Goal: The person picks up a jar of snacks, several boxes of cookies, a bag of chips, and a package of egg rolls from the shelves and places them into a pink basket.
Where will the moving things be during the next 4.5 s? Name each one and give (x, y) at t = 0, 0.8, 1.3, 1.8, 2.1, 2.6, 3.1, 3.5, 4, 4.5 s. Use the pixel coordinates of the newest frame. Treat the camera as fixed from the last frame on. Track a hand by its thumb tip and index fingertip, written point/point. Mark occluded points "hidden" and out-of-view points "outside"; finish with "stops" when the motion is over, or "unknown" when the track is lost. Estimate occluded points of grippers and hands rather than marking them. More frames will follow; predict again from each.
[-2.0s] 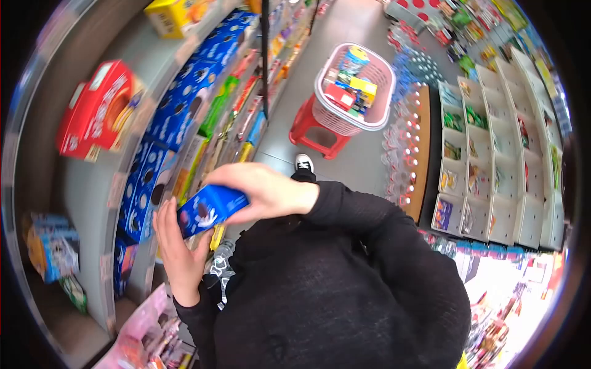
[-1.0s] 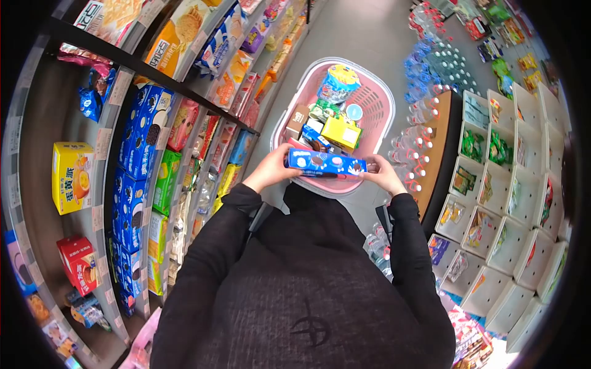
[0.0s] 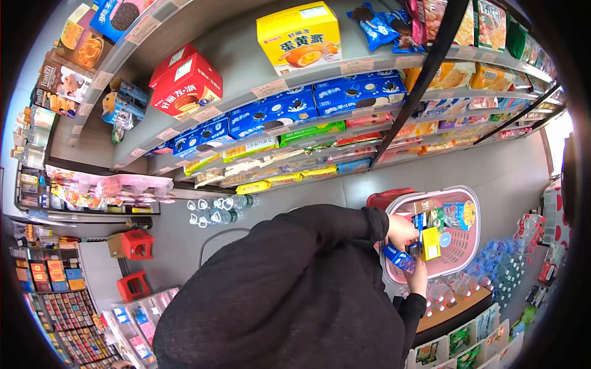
blue Oreo box: (201, 137) (206, 142) (211, 140) (198, 165) (287, 190) (434, 239) (443, 241) (449, 222) stops
left hand: (399, 251)/(409, 237) (183, 153)/(177, 140) (187, 157)/(179, 138) (181, 171)/(175, 157) (258, 186)/(266, 169) (438, 219)/(447, 217) (450, 220)/(451, 216) (438, 224)/(446, 214) (310, 148)/(315, 139) (245, 143)/(237, 118)
right hand: (407, 271)/(415, 257) (217, 149)/(205, 130) (215, 147)/(205, 127) (213, 177)/(208, 167) (301, 217)/(313, 201) (439, 264)/(455, 255) (444, 254)/(456, 247) (445, 253)/(457, 244) (375, 162)/(378, 137) (296, 127)/(286, 99)

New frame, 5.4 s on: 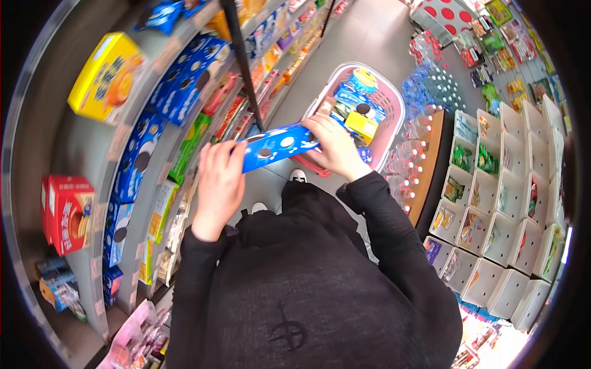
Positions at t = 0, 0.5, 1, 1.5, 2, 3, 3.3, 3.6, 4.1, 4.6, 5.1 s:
blue Oreo box: (279, 146) (365, 100) (355, 101) (365, 107) (365, 107) (365, 107) (365, 107) (365, 107) (365, 107) hidden hidden
blue Oreo box: (192, 78) (192, 78) (192, 78) (192, 78) (195, 75) (295, 127) (361, 129) (364, 129) (355, 118) (357, 125) (357, 125)
left hand: (239, 170)/(244, 142) (341, 122)/(347, 99) (272, 118)/(266, 99) (189, 111)/(173, 89) (184, 107)/(174, 87) (277, 135)/(281, 107) (352, 114)/(358, 106) (357, 130)/(359, 122) (304, 141)/(302, 134) (182, 254)/(173, 241) (154, 282)/(139, 280)
right hand: (309, 148)/(305, 123) (386, 117)/(392, 102) (374, 117)/(374, 100) (244, 94)/(229, 78) (201, 102)/(195, 86) (327, 122)/(325, 100) (377, 147)/(382, 131) (373, 145)/(381, 132) (363, 133)/(369, 112) (223, 229)/(208, 217) (156, 252)/(148, 245)

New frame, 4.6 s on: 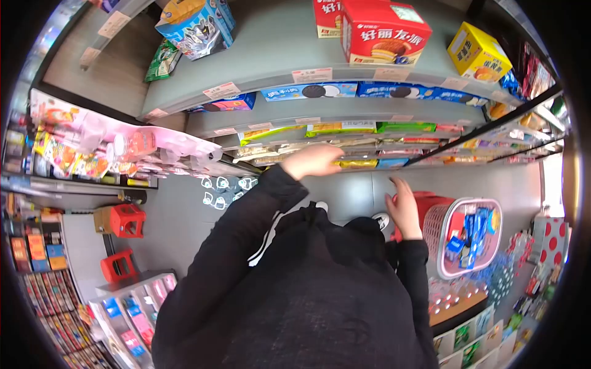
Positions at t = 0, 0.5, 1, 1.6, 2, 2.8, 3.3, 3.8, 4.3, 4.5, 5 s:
white and lime egg roll package: (268, 135) (268, 135) (274, 132) (271, 135) (269, 138) (313, 180) (457, 216) (487, 242) (487, 235) stops
left hand: (339, 170)/(342, 154) (249, 148)/(237, 130) (254, 134)/(248, 126) (248, 131)/(244, 125) (241, 132)/(238, 128) (273, 179)/(267, 180) (449, 206)/(445, 195) (490, 225)/(492, 222) (485, 226)/(483, 220) (462, 199)/(457, 192) (379, 136)/(383, 113)
right hand: (389, 197)/(393, 178) (300, 138)/(301, 127) (302, 129)/(302, 116) (297, 132)/(299, 123) (283, 147)/(292, 130) (337, 205)/(352, 201) (466, 252)/(471, 250) (475, 268)/(484, 267) (485, 253)/(493, 250) (487, 238)/(496, 229) (456, 226)/(463, 212)

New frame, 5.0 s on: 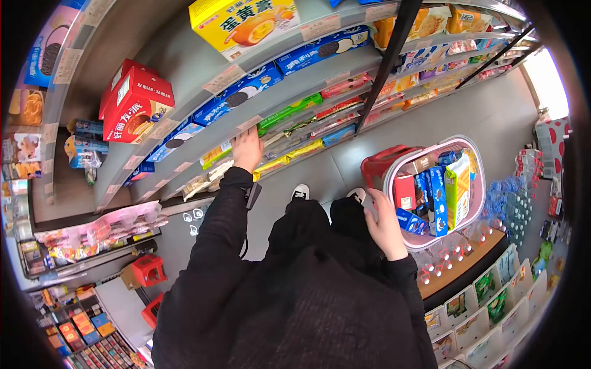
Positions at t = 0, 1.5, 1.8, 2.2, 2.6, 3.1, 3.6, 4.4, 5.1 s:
green egg roll package: (290, 113) (271, 127) (278, 122) (274, 132) (341, 154) (430, 205) (436, 201) (434, 206) (434, 206)
red cracker packet: (347, 88) (347, 88) (347, 88) (347, 88) (347, 88) (347, 88) (347, 88) (339, 88) (323, 96)
white and lime egg roll package: (216, 153) (196, 165) stops
left hand: (259, 141)/(251, 118) (255, 135)/(251, 128) (249, 132)/(248, 125) (243, 146)/(236, 140) (299, 158)/(295, 143) (422, 186)/(427, 167) (411, 179)/(419, 164) (316, 106)/(311, 98) (308, 104)/(308, 95)
right hand: (368, 211)/(372, 191) (295, 122)/(302, 105) (296, 117)/(305, 105) (297, 138)/(306, 117) (373, 188)/(385, 167) (425, 248)/(438, 240) (422, 253)/(437, 240) (354, 90)/(365, 76) (334, 102)/(340, 91)

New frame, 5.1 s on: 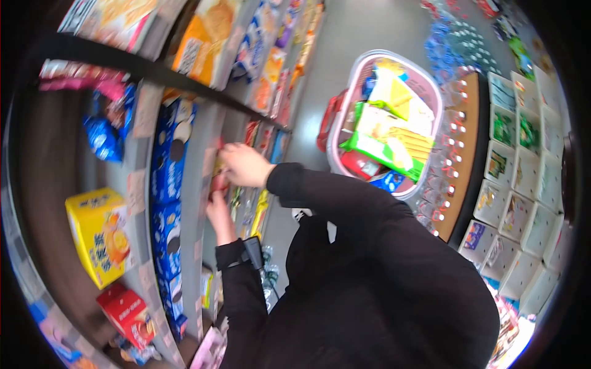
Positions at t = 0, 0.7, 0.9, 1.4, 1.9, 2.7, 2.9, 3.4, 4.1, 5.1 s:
red cracker packet: (220, 171) (345, 145) (407, 113) (426, 90) (420, 91) stops
white and lime egg roll package: (208, 288) (208, 288) (208, 288) (208, 288) (208, 288) (208, 288) (208, 288) (209, 293) (208, 316) (206, 314)
left hand: (217, 188)/(211, 179) (327, 174)/(303, 144) (400, 128)/(387, 95) (425, 90)/(413, 77) (369, 134)/(368, 123) (234, 295)/(226, 285) (213, 304)/(202, 302) (210, 303)/(204, 301) (214, 315)/(203, 321) (365, 161)/(354, 141)
right hand: (228, 173)/(223, 158) (385, 192)/(389, 146) (427, 157)/(436, 125) (438, 109)/(445, 98) (435, 137)/(437, 122) (273, 296)/(259, 287) (251, 298)/(232, 288) (209, 293)/(205, 286) (214, 307)/(209, 301) (432, 178)/(439, 160)

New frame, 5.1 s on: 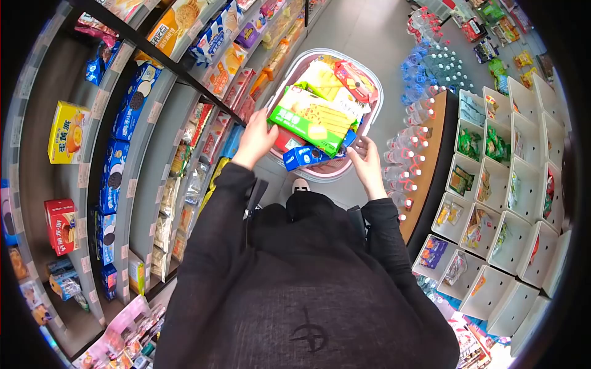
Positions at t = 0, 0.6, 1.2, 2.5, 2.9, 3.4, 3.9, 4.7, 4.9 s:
green egg roll package: (313, 119) (312, 120) (249, 140) (159, 195) (150, 199) (152, 191) (150, 183) stops
left hand: (275, 125)/(267, 108) (283, 125)/(274, 118) (215, 172)/(206, 157) (154, 225)/(150, 219) (144, 222)/(141, 216) (145, 213)/(143, 207) (145, 219)/(143, 213) (245, 128)/(244, 122) (290, 94)/(284, 86)
right hand: (348, 149)/(360, 136) (342, 138)/(341, 135) (299, 151)/(298, 140) (177, 186)/(174, 170) (152, 181)/(147, 172) (155, 168)/(151, 160) (186, 180)/(180, 173) (354, 129)/(366, 120) (351, 126)/(363, 117)

